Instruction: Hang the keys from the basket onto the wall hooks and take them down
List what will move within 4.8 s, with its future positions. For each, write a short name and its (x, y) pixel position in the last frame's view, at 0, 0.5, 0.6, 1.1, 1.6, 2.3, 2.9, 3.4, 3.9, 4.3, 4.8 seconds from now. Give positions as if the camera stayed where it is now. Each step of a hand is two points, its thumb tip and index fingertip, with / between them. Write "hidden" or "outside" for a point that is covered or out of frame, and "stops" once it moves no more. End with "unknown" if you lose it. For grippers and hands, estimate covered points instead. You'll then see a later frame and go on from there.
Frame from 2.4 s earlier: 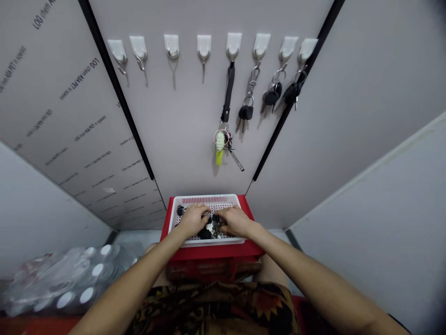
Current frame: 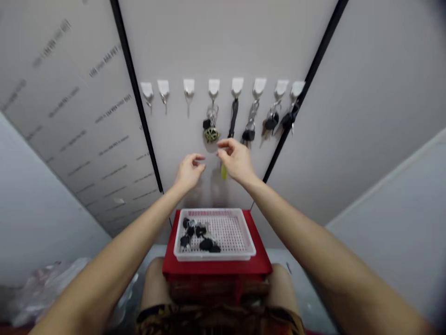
small bunch of black keys: (209, 246) (212, 248) (212, 248) (216, 229) (204, 179) (191, 109) (190, 122) stops
bunch of black-headed keys: (200, 231) (200, 231) (200, 231) (200, 231) (200, 231) (200, 231) (200, 231) (199, 235) (201, 234) (206, 229) (190, 196)
left hand: (204, 168)/(206, 162) (206, 245)/(212, 242) (207, 244)/(212, 242) (211, 227)/(215, 223) (201, 172)/(202, 175) (186, 99)/(186, 101) (191, 200)/(196, 196) (193, 235)/(198, 233) (198, 237)/(198, 236) (201, 226)/(203, 228) (188, 187)/(190, 187)
right hand: (220, 155)/(216, 150) (218, 251)/(217, 249) (218, 248)/(216, 249) (218, 219)/(217, 223) (205, 172)/(204, 175) (192, 95)/(188, 97) (203, 191)/(198, 190) (204, 238)/(200, 235) (208, 235)/(206, 234) (208, 227)/(205, 225) (191, 187)/(192, 193)

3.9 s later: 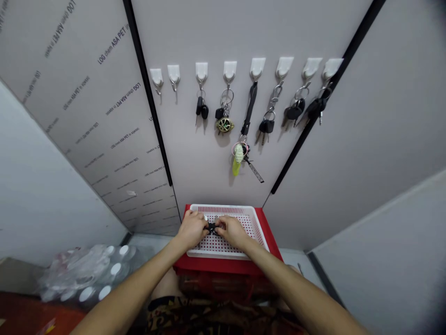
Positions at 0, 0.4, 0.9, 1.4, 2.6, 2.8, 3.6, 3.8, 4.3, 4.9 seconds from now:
bunch of black-headed keys: (211, 228) (216, 223) (202, 189) (172, 94) (175, 106) stops
bunch of black and silver keys: (198, 222) (198, 222) (198, 222) (198, 222) (198, 223) (201, 225) (210, 213) (204, 201) (185, 180) (158, 104)
left hand: (208, 231)/(208, 230) (212, 220)/(214, 223) (199, 179)/(201, 180) (168, 99)/(170, 88) (192, 222)/(198, 219) (193, 221)/(198, 218) (207, 208)/(210, 210) (201, 197)/(204, 200) (180, 166)/(183, 169) (147, 87)/(151, 90)
right hand: (218, 230)/(216, 229) (219, 222)/(215, 219) (203, 180)/(203, 186) (171, 81)/(170, 89) (204, 218)/(201, 217) (209, 219)/(205, 222) (215, 202)/(214, 199) (213, 194)/(211, 194) (186, 169)/(185, 173) (159, 90)/(153, 90)

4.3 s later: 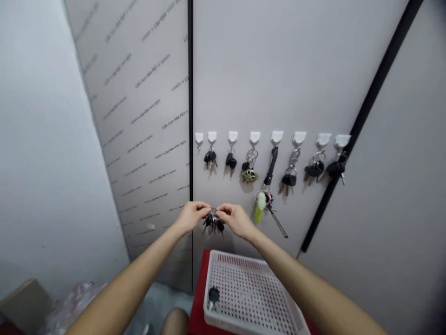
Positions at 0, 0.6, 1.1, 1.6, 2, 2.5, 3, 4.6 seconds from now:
bunch of black-headed keys: (210, 158) (210, 158) (210, 158) (210, 158) (210, 158) (210, 158) (210, 158) (216, 149)
bunch of black and silver keys: (213, 222) (197, 155) (197, 159) (197, 159) (197, 159) (197, 159) (197, 159) (206, 152)
black keys on ring: (336, 169) (336, 169) (336, 169) (336, 169) (336, 169) (336, 169) (336, 169) (367, 141)
left hand: (212, 209)/(213, 211) (193, 145)/(194, 146) (193, 171)/(194, 170) (242, 285)/(249, 283) (239, 281)/(248, 272) (288, 177)/(254, 132) (244, 189)/(234, 164) (219, 155)/(213, 153)
right hand: (217, 212)/(215, 215) (202, 149)/(198, 147) (215, 187)/(210, 185) (263, 285)/(255, 288) (263, 288)/(253, 282) (316, 186)/(346, 142) (306, 194)/(309, 167) (361, 143)/(361, 149)

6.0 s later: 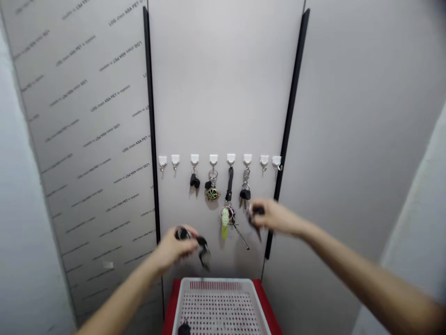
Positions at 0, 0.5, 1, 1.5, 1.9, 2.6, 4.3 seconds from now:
black strap keychain with green charms: (227, 213) (227, 213) (227, 213) (227, 213) (227, 213) (227, 213) (216, 181)
keychain with round gold ornament: (212, 191) (212, 191) (212, 191) (211, 172) (212, 173) (204, 238) hidden
small bunch of black keys: (194, 181) (194, 181) (195, 167) (205, 160) (207, 160) (204, 224) hidden
black keys with metal clip: (245, 193) (245, 193) (248, 175) (219, 169) (218, 172) (222, 234) hidden
left hand: (198, 243)/(197, 236) (198, 203)/(190, 193) (203, 171)/(203, 169) (214, 163)/(213, 162) (216, 165)/(214, 165) (209, 233)/(210, 231) (222, 155)/(223, 161)
right hand: (255, 221)/(249, 218) (252, 192)/(251, 188) (246, 159)/(245, 162) (217, 157)/(213, 160) (218, 160)/(212, 159) (214, 222)/(209, 222) (235, 163)/(233, 163)

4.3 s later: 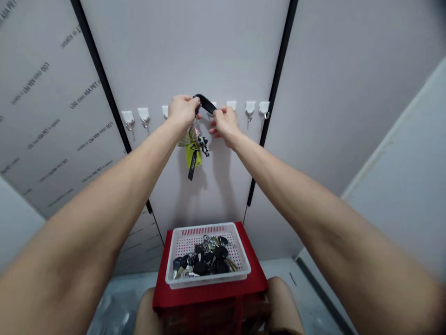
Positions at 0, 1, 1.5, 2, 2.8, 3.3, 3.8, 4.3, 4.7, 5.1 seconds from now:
black strap keychain with green charms: (194, 136) (209, 238) (200, 256) (200, 256) (200, 256) (200, 256) (202, 251) (181, 234) (176, 247) (176, 247)
black keys with metal clip: hidden hidden hidden hidden hidden hidden hidden (230, 237) (231, 216) (254, 156)
left hand: (198, 102)/(201, 111) (207, 233)/(208, 234) (231, 254)/(228, 246) (196, 177)/(211, 205) (192, 180)/(197, 208) (219, 229)/(215, 236) (199, 253)/(199, 253) (194, 238)/(196, 234) (227, 219)/(229, 212) (246, 161)/(250, 159)
right hand: (216, 114)/(214, 114) (218, 232)/(212, 229) (239, 213)/(236, 219) (245, 173)/(245, 198) (226, 175)/(226, 203) (213, 216)/(220, 226) (220, 240)/(219, 242) (227, 230)/(226, 232) (227, 207)/(228, 208) (257, 146)/(259, 145)

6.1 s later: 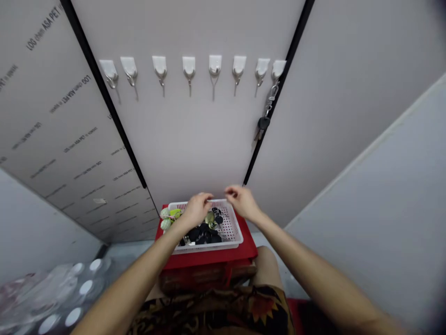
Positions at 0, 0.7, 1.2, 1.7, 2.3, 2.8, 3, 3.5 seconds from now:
black keys on large ring: hidden (217, 213) (228, 189) (255, 104) stops
left hand: (210, 203)/(214, 198) (206, 220)/(211, 213) (229, 185)/(231, 178) (253, 103)/(252, 95) (234, 102)/(231, 89) (210, 111)/(217, 99) (207, 169)/(213, 162) (200, 222)/(210, 218)
right hand: (229, 194)/(224, 192) (218, 205)/(213, 202) (229, 175)/(228, 171) (267, 82)/(265, 82) (269, 84)/(262, 81) (239, 92)/(233, 82) (232, 139)/(224, 132) (215, 229)/(209, 221)

